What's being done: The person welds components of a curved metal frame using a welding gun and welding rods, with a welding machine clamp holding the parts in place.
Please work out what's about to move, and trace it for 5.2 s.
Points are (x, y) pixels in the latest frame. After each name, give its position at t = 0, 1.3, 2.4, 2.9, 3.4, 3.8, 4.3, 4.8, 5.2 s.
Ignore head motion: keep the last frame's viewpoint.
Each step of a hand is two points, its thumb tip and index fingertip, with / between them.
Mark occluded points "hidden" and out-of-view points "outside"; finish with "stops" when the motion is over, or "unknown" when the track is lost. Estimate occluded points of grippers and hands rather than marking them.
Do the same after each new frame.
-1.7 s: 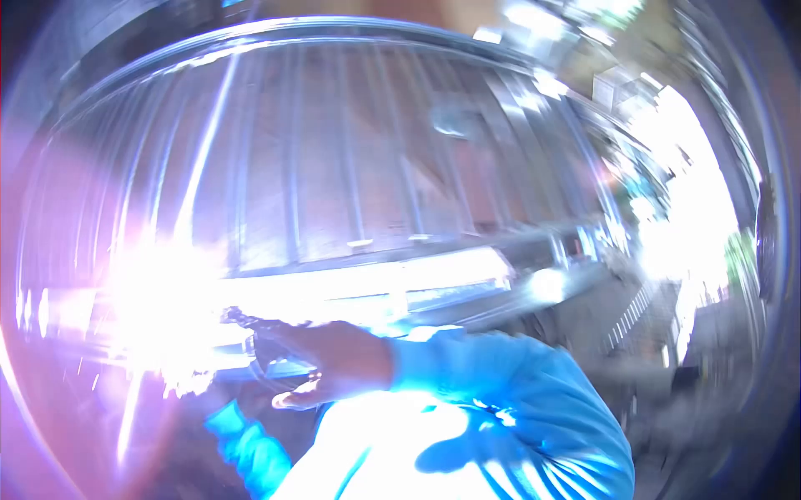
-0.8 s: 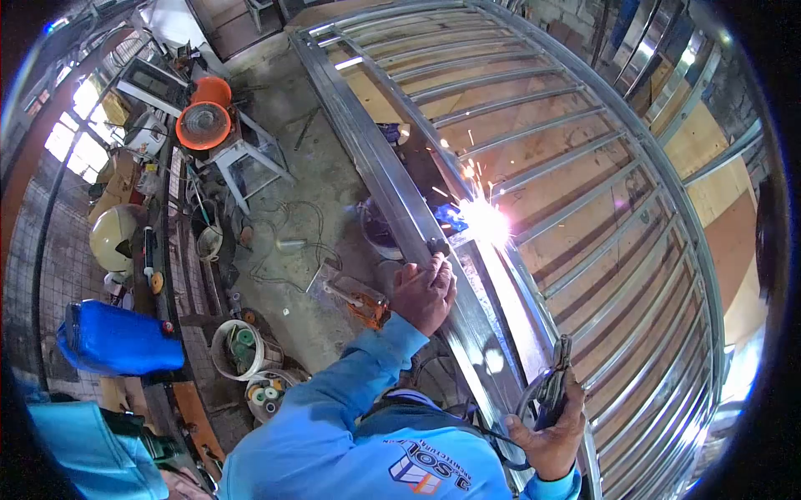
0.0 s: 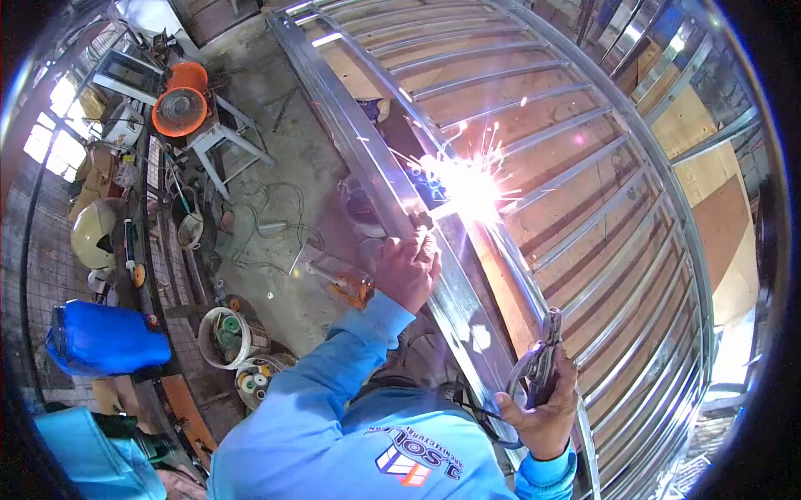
welding electrode holder with rod: (543, 362) (524, 383) (520, 375) (523, 378) (519, 378) (517, 376) (522, 380) (540, 378) (539, 383)
right hand: (498, 398)/(554, 351) (470, 451)/(542, 364) (471, 439)/(534, 356) (474, 442)/(539, 361) (465, 449)/(531, 359) (467, 441)/(532, 355) (469, 440)/(538, 353) (483, 446)/(565, 364) (481, 444)/(557, 366)

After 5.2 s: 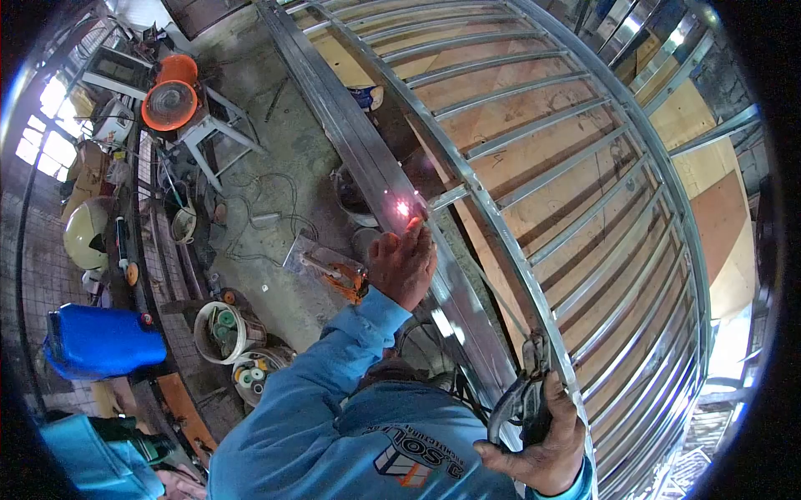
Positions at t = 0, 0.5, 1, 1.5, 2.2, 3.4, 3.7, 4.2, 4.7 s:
welding electrode holder with rod: (536, 390) (549, 385) (552, 389) (551, 390) (556, 389) (594, 352) (589, 356) (557, 347) (548, 355)
left hand: (431, 249)/(424, 232) (428, 248)/(422, 233) (431, 249)/(426, 236) (429, 255)/(427, 239) (433, 266)/(431, 253) (424, 250)/(425, 238) (431, 247)/(427, 236) stops
right hand: (476, 451)/(555, 374) (484, 454)/(570, 369) (489, 452)/(569, 378) (489, 447)/(567, 377) (498, 444)/(576, 375) (573, 353)/(616, 335) (562, 351)/(609, 346) (535, 359)/(586, 333) (553, 363)/(584, 326)

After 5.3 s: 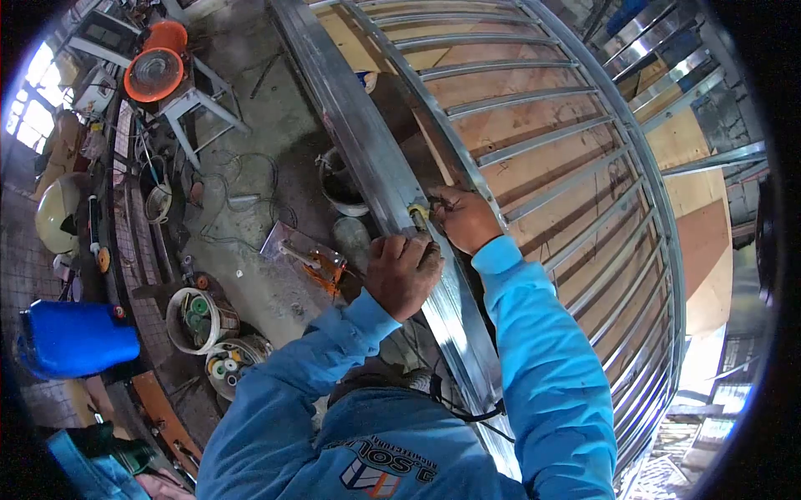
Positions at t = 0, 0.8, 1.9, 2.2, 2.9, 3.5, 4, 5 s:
welding electrode holder with rod: hidden hidden (539, 371) (539, 371) (544, 369) (542, 366) (619, 423) (583, 367)
right hand: (436, 206)/(430, 193) (435, 221)/(429, 210) (575, 269)/(576, 236) (574, 406)/(581, 388) (514, 383)/(552, 371) (524, 383)/(534, 381) (593, 440)/(619, 421) (527, 433)/(593, 365)

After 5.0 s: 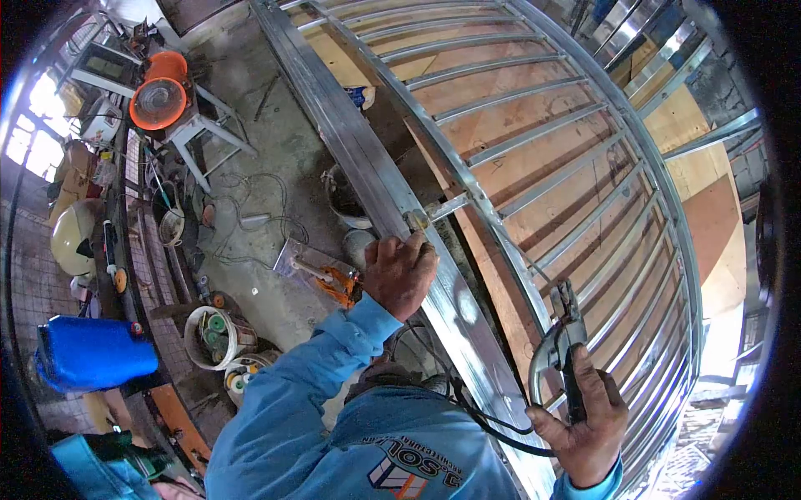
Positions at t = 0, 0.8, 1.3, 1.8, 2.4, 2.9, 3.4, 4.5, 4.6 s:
welding electrode holder with rod: (571, 347) (570, 364) (529, 397) (529, 397) (530, 392) (528, 394) (524, 388) (576, 388) (594, 391)
right hand: (523, 421)/(588, 348) (509, 442)/(583, 367) (496, 470)/(544, 404) (493, 469)/(541, 404) (493, 467)/(542, 407) (495, 469)/(544, 404) (500, 461)/(536, 399) (520, 460)/(584, 398) (539, 460)/(604, 399)

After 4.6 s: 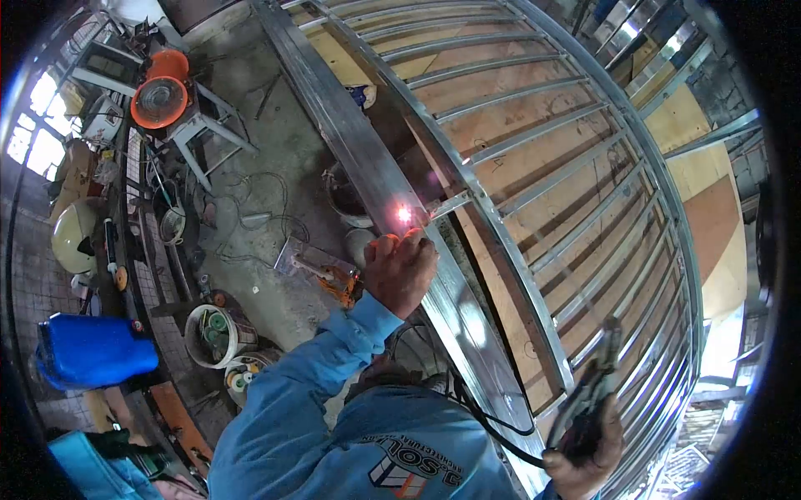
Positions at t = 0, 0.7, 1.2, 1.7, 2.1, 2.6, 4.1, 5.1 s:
welding electrode holder with rod: (595, 387) (592, 447) (565, 457) (576, 453) (565, 456) (568, 451) (570, 453) (577, 455)
left hand: (431, 258)/(425, 248) (428, 257)/(440, 254) (419, 258)/(431, 253) (425, 256)/(439, 251) (431, 255)/(447, 249) (405, 252)/(389, 238) (419, 258)/(404, 247) (430, 253)/(405, 247)
right hand: (539, 458)/(605, 397) (592, 457)/(598, 450) (564, 461)/(570, 453) (577, 461)/(585, 455) (567, 453)/(576, 456) (571, 455)/(578, 454) (569, 462)/(575, 456) (573, 463)/(584, 454)

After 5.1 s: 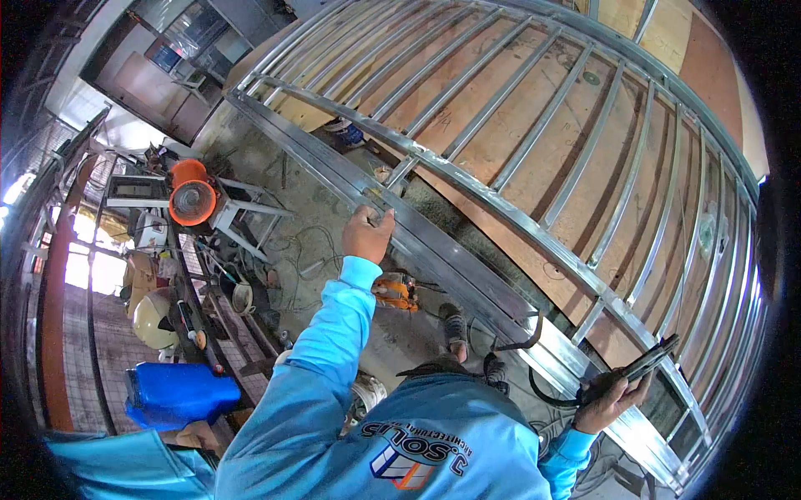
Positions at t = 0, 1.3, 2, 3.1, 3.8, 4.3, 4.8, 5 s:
left hand: (391, 212)/(373, 216) (390, 210)/(378, 209) (385, 213)/(391, 200) (385, 213)/(388, 207) (359, 211)/(356, 199) (379, 214)/(383, 204) stops

